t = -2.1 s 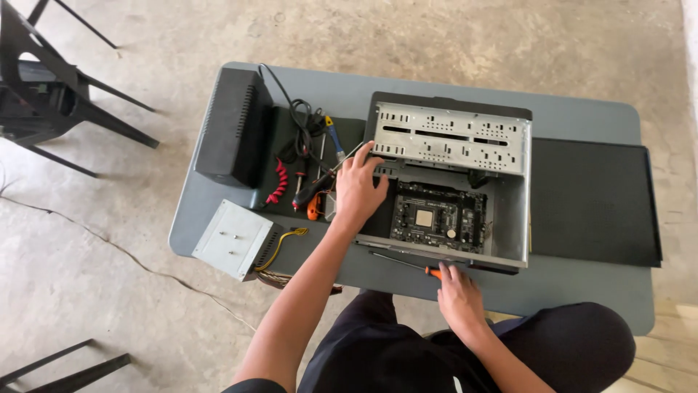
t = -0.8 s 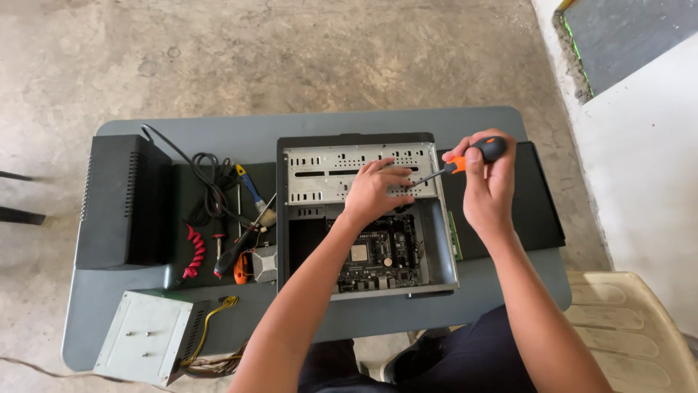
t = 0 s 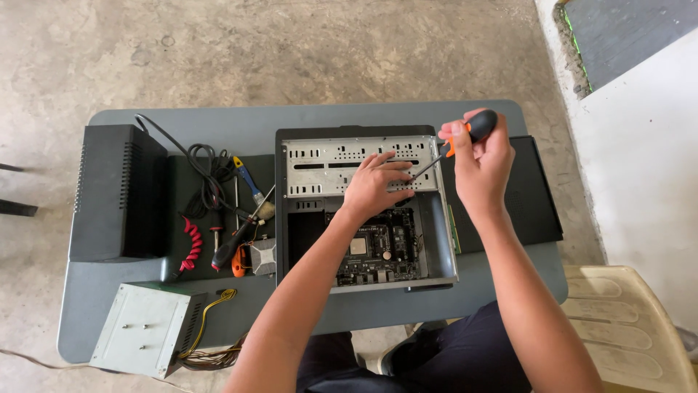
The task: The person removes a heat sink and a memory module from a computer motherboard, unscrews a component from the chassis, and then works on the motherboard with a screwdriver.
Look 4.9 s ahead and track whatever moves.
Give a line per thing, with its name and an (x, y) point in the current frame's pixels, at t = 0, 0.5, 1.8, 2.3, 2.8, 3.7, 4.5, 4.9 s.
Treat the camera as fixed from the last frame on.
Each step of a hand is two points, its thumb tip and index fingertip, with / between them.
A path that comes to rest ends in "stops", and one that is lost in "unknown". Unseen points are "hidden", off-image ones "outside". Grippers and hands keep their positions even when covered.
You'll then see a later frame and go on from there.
orange and black screwdriver: (450, 146) (444, 143) (442, 126) (441, 132) (440, 134) (443, 137) (445, 137) (448, 143)
left hand: (415, 194)/(410, 178) (437, 164)/(435, 116) (452, 141)/(449, 129) (443, 146)/(449, 123) (446, 148)/(446, 130) (449, 150)/(448, 131) (450, 151)/(447, 142) (438, 156)/(450, 138)
right hand: (457, 125)/(464, 120) (447, 132)/(465, 121) (454, 136)/(437, 112) (457, 133)/(433, 120) (466, 128)/(437, 125) (449, 128)/(446, 104) (455, 143)/(442, 131) (477, 139)/(451, 141)

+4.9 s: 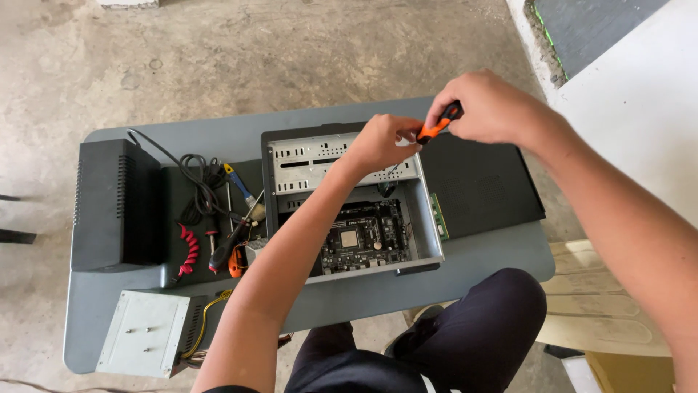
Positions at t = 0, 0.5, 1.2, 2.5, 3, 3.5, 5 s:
orange and black screwdriver: (428, 133) (431, 129) (436, 125) (421, 274) (360, 296) (359, 283) (359, 283)
left hand: (421, 148)/(430, 130) (391, 158)/(410, 143) (393, 172)/(388, 168) (284, 236)/(290, 202) (287, 245)/(292, 248) (334, 249)/(325, 255) (341, 251)/(333, 249)
right hand: (451, 126)/(429, 130) (455, 124)/(435, 123) (474, 117)/(451, 123) (400, 271)/(402, 277) (367, 301)/(365, 289) (359, 256)/(365, 263) (368, 249)/(374, 231)

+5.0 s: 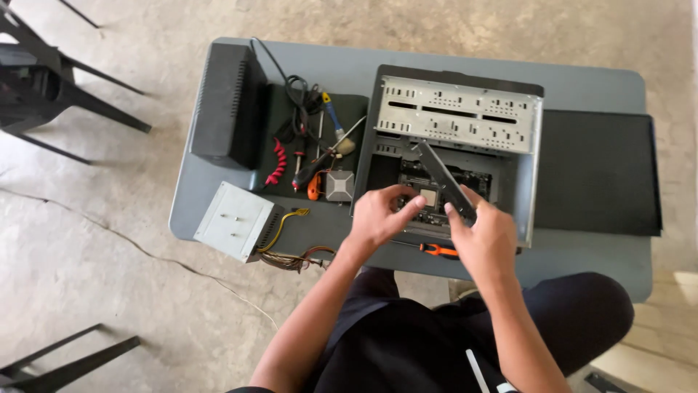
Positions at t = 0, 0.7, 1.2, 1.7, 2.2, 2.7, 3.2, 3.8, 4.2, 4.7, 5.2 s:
orange and black screwdriver: (428, 248) (428, 248) (428, 248) (428, 248) (428, 248) (428, 248) (420, 254) (496, 269) (474, 157) (444, 136) (440, 135)
hard drive with blue and white label: (446, 182) (311, 251) (305, 235) (303, 229) (310, 227) (310, 229) (310, 221) stops
left hand: (425, 207)/(414, 204) (316, 249)/(311, 252) (310, 235)/(310, 255) (314, 249)/(309, 257) (327, 223)/(310, 208) (318, 236)/(308, 212) (380, 178)/(381, 174) (385, 182)/(396, 174) (402, 179)/(400, 163) (402, 177)/(406, 164) (403, 178)/(408, 165)
right hand: (450, 215)/(462, 199) (396, 272)/(398, 269) (407, 271)/(408, 268) (407, 269)/(407, 267) (413, 266)/(413, 264) (418, 262)/(415, 260) (429, 265)/(432, 250) (514, 288)/(515, 275) (479, 157)/(477, 155) (447, 127)/(448, 136) (439, 125)/(441, 134)

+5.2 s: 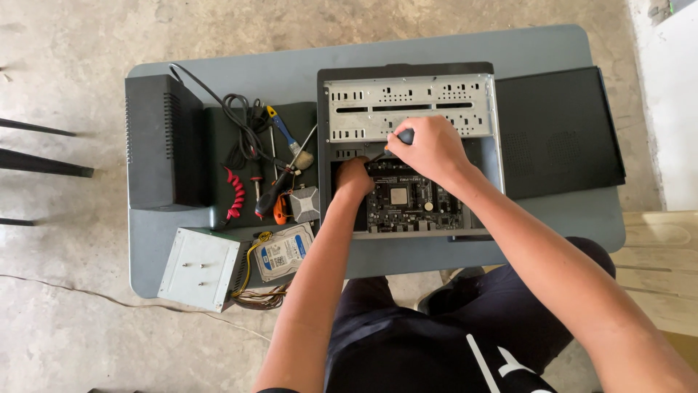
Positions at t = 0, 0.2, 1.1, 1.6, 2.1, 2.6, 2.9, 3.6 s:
right hand: (391, 135)/(396, 142) (388, 138)/(393, 142) (394, 133)/(398, 144) (389, 130)/(397, 141) (397, 121)/(404, 133) (400, 123)/(405, 136) (398, 123)/(404, 135) (401, 119)/(411, 137)

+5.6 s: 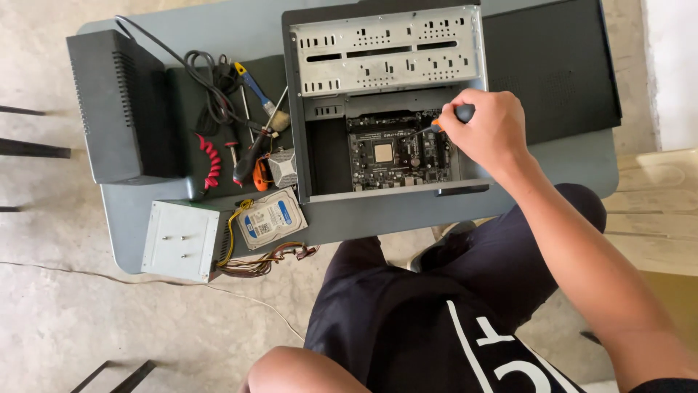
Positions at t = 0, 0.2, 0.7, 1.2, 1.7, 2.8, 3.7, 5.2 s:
orange and black screwdriver: (443, 122) (446, 119) (460, 114) (454, 112) (447, 107) (439, 106) (428, 98) (443, 98)
right hand: (450, 107)/(452, 119) (445, 105)/(450, 115) (451, 104)/(458, 114) (448, 100)/(455, 112) (445, 96)/(451, 107) (441, 117)/(440, 86) (438, 90)/(446, 91) (445, 80)/(464, 70)

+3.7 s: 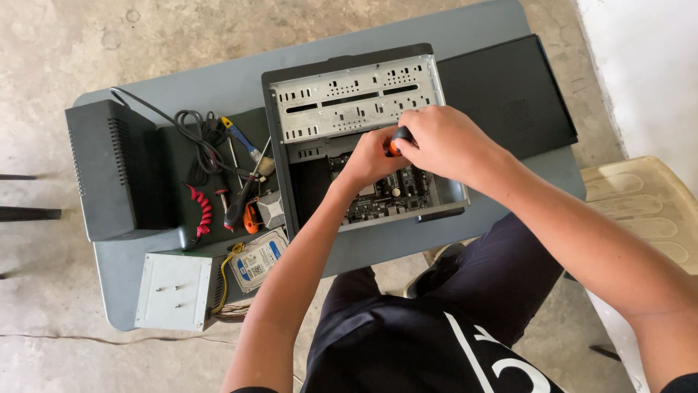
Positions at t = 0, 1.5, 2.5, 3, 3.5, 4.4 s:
orange and black screwdriver: (395, 144) (409, 143) (340, 122) (306, 131) (280, 159) (432, 139)
left hand: (414, 159)/(404, 151) (418, 156)/(412, 144) (368, 119)/(362, 109) (321, 119)/(318, 110) (285, 147)/(287, 143) (431, 167)/(428, 137)
right hand: (400, 139)/(409, 138) (406, 129)/(421, 119) (384, 170)/(382, 140) (412, 147)/(410, 174) (491, 151)/(489, 164) (419, 145)/(429, 131)

